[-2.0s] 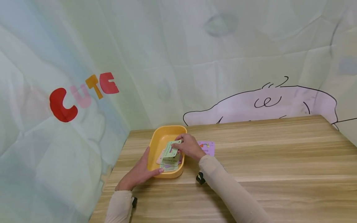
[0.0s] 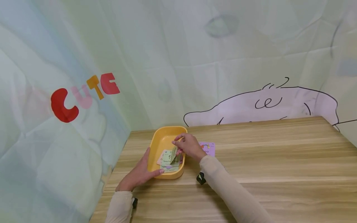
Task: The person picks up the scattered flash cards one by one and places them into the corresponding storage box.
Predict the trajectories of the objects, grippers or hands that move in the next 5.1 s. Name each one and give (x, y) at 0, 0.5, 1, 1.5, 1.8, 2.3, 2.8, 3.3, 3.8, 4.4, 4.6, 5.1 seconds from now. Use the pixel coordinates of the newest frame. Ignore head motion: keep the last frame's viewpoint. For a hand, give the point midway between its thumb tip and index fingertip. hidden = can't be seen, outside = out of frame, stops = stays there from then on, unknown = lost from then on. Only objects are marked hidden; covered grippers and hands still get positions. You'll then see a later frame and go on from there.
right hand: (167, 141) (167, 143) (166, 146) (166, 145) (167, 144) (172, 144) (180, 143) (188, 139) (197, 138) (199, 143) (199, 145) (199, 147)

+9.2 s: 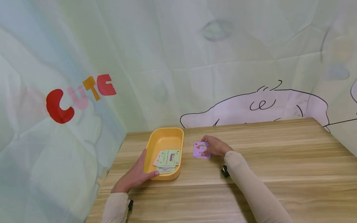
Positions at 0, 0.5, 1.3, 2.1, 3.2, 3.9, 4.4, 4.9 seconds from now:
purple flash card: (202, 150) (202, 150) (203, 149) (203, 148) (204, 143) (203, 142) (201, 141) (198, 141)
right hand: (195, 148) (195, 146) (197, 144) (197, 142) (198, 138) (196, 138) (195, 137) (192, 136)

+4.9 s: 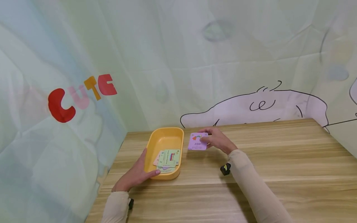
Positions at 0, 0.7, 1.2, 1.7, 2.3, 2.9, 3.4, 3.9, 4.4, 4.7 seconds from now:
purple flash card: (198, 141) (194, 142) (191, 143) (189, 144) (186, 145) (183, 146) (180, 147) (176, 148) (172, 149) (169, 150)
right hand: (192, 136) (188, 137) (185, 138) (183, 139) (180, 140) (177, 141) (174, 142) (170, 143) (166, 144) (164, 145)

